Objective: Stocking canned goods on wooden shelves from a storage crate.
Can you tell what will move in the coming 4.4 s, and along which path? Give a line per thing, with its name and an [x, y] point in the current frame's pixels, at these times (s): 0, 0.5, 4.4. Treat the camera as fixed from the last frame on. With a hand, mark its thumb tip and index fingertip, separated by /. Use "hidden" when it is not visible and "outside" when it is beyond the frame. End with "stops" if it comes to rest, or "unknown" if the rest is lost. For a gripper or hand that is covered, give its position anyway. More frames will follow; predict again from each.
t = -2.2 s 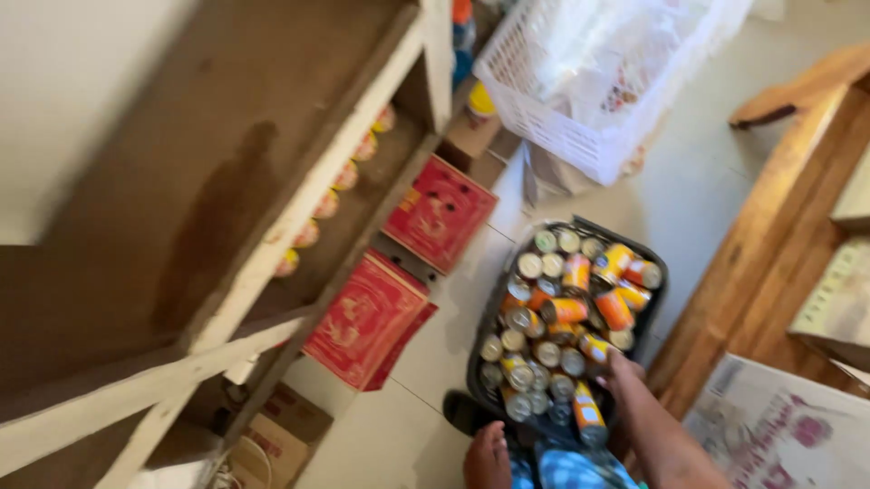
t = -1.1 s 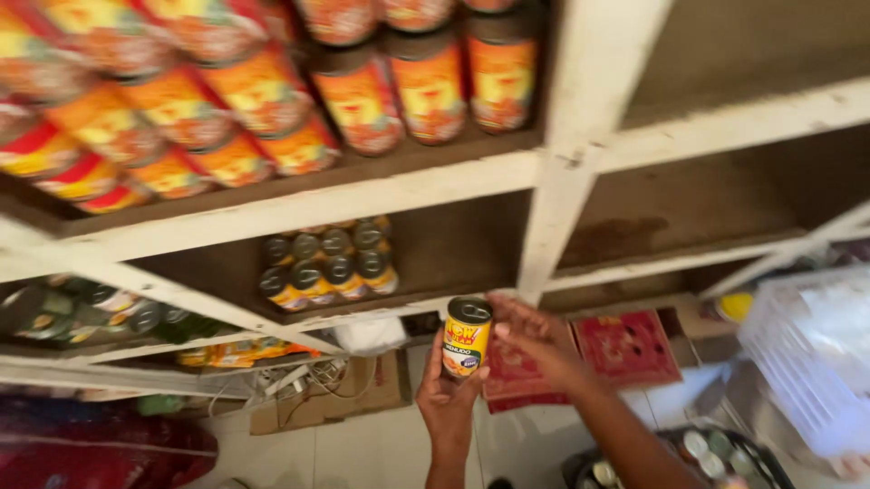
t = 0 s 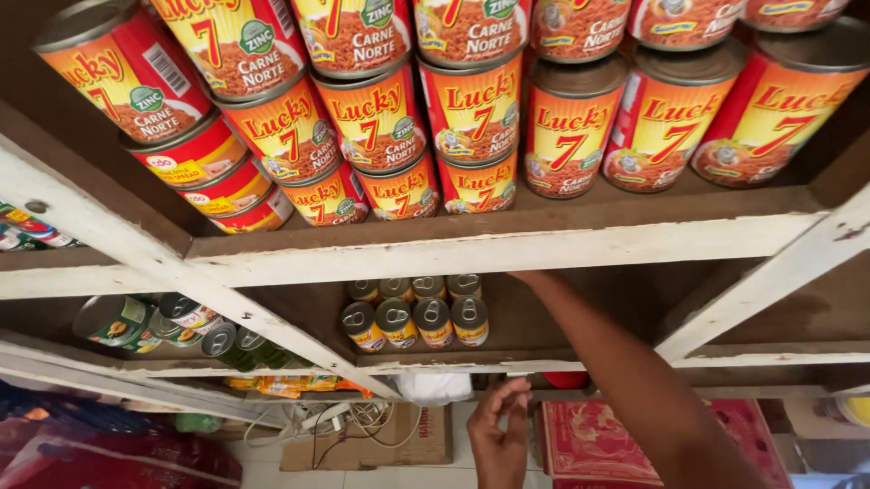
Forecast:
left hand: [522, 400]/[523, 385] [505, 403]/[505, 388] unknown
right hand: [491, 240]/[489, 229] [521, 223]/[491, 217] outside

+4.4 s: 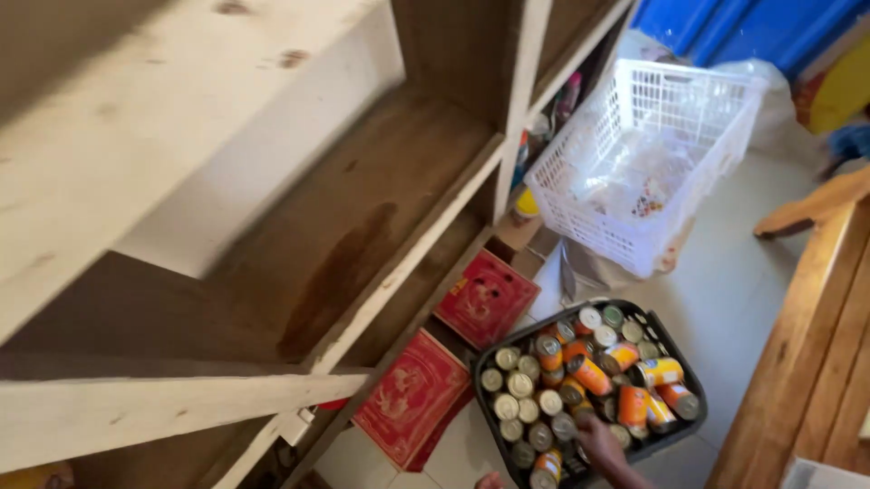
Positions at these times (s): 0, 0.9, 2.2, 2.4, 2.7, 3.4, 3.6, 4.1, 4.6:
yellow-orange pull-tab can: hidden [470, 382] [533, 376] [524, 413] [410, 467] outside outside outside outside
right hand: [569, 428]/[574, 412] [487, 395]/[468, 354] [533, 396]/[514, 358] [542, 434]/[502, 389] [434, 479]/[404, 419] outside outside outside outside

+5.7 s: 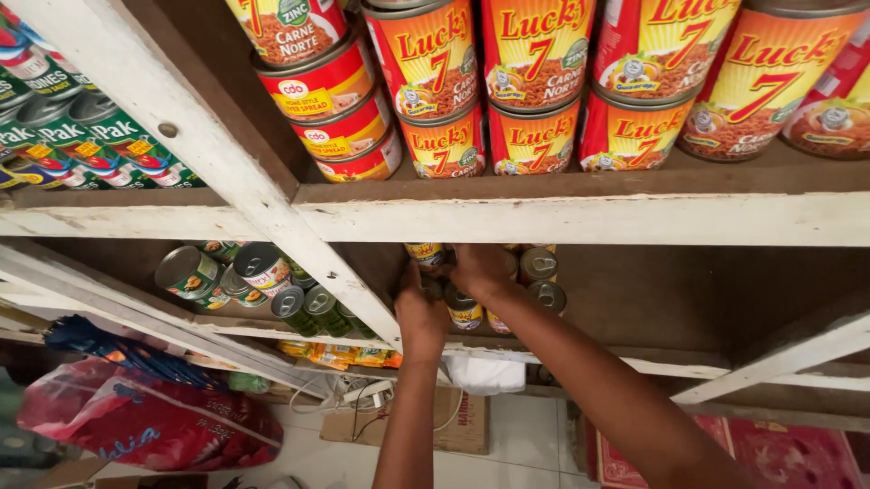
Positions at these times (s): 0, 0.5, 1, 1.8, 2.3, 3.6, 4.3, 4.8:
yellow-orange pull-tab can: hidden hidden hidden hidden outside outside outside [548, 458]
left hand: [432, 288]/[416, 252] [533, 397]/[534, 364] outside outside unknown
right hand: [440, 268]/[446, 232] [595, 412]/[588, 390] outside outside outside outside outside outside/[580, 456]

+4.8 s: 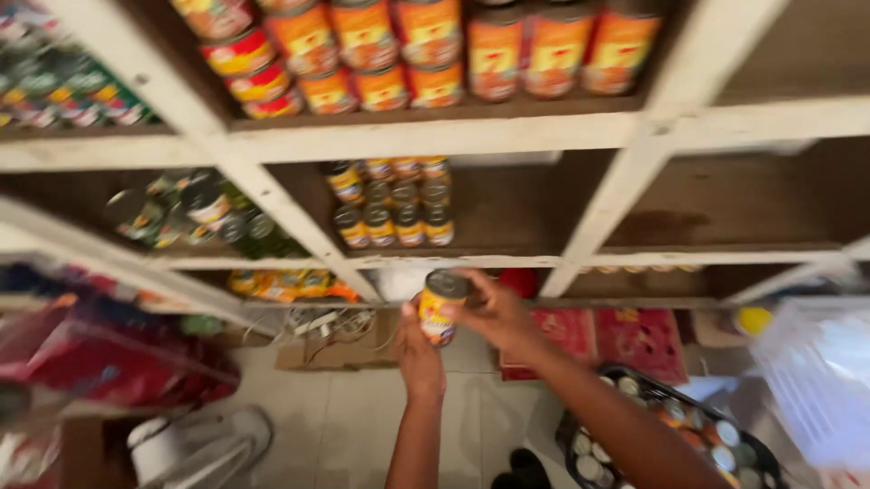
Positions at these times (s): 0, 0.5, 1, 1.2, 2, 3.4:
yellow-orange pull-tab can: [440, 306] [386, 191] [373, 174] [372, 173] [374, 175] [388, 197]
left hand: [401, 309]/[425, 296] [362, 231]/[366, 220] [373, 218]/[363, 194] [374, 218]/[364, 193] [382, 209]/[367, 188] [472, 426]/[471, 405]
right hand: [445, 314]/[444, 279] [386, 199]/[391, 168] [367, 179]/[384, 141] [363, 180]/[382, 141] [370, 192]/[386, 164] outside

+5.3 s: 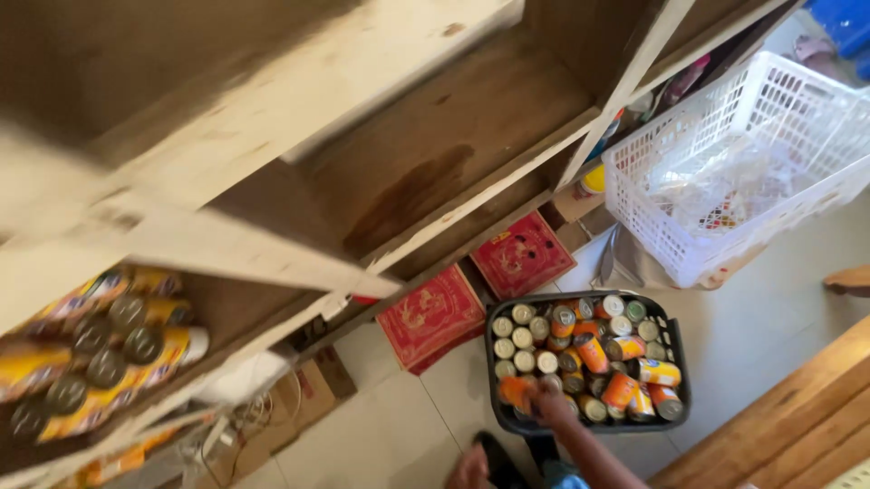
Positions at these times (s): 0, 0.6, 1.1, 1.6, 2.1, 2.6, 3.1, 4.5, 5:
yellow-orange pull-tab can: [519, 393] [425, 445] outside outside outside [13, 339] [4, 346] [24, 339] [54, 326]
left hand: [474, 473]/[469, 454] [415, 466]/[393, 407] outside outside [68, 396]/[35, 377] [44, 387]/[51, 356] outside/[37, 342] outside/[28, 343] outside/[41, 342]
right hand: [525, 387]/[531, 389] [460, 464]/[422, 402] outside/[289, 448] outside/[134, 452] outside [8, 332]/outside outside/[2, 309] [48, 332]/[45, 300] [106, 313]/[69, 291]

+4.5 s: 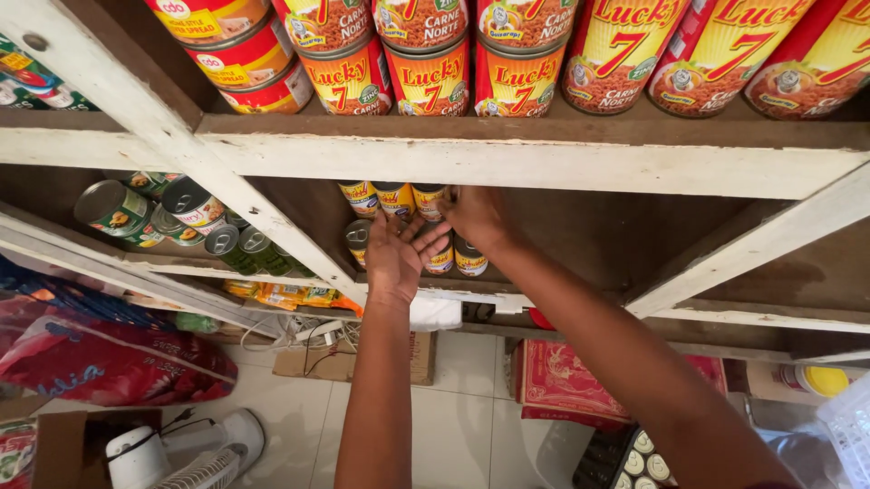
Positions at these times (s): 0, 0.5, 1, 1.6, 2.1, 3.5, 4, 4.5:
yellow menudo can: hidden hidden hidden hidden hidden outside [633, 444] [520, 405]
left hand: [377, 210]/[410, 202] [382, 210]/[409, 205] [429, 322]/[447, 308] outside outside [695, 481]/[675, 462] [626, 485]/[592, 434] [540, 436]/[493, 387]
right hand: [434, 205]/[448, 182] [456, 216]/[449, 184] [518, 303]/[515, 292] outside/[624, 486] outside outside/[733, 459] [628, 484]/[655, 386] [550, 402]/[533, 374]

